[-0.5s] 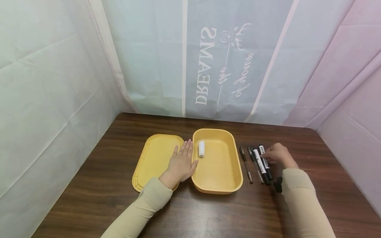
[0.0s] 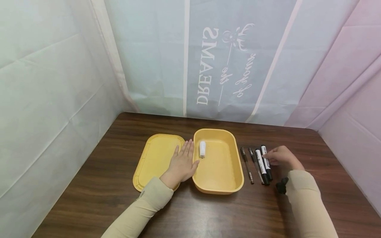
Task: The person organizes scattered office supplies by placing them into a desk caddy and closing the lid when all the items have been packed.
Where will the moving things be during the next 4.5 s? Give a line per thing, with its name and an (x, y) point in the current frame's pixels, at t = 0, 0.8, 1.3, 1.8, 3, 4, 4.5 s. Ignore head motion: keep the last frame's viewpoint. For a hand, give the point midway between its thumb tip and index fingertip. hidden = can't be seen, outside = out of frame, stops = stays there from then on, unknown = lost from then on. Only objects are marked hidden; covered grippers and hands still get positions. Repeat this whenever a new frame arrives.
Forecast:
white marker with black cap: (267, 163) (268, 162) (268, 161) (270, 159) (260, 152) (251, 150) (247, 148)
right hand: (270, 160) (271, 158) (271, 157) (274, 155) (262, 147) (254, 145) (249, 144)

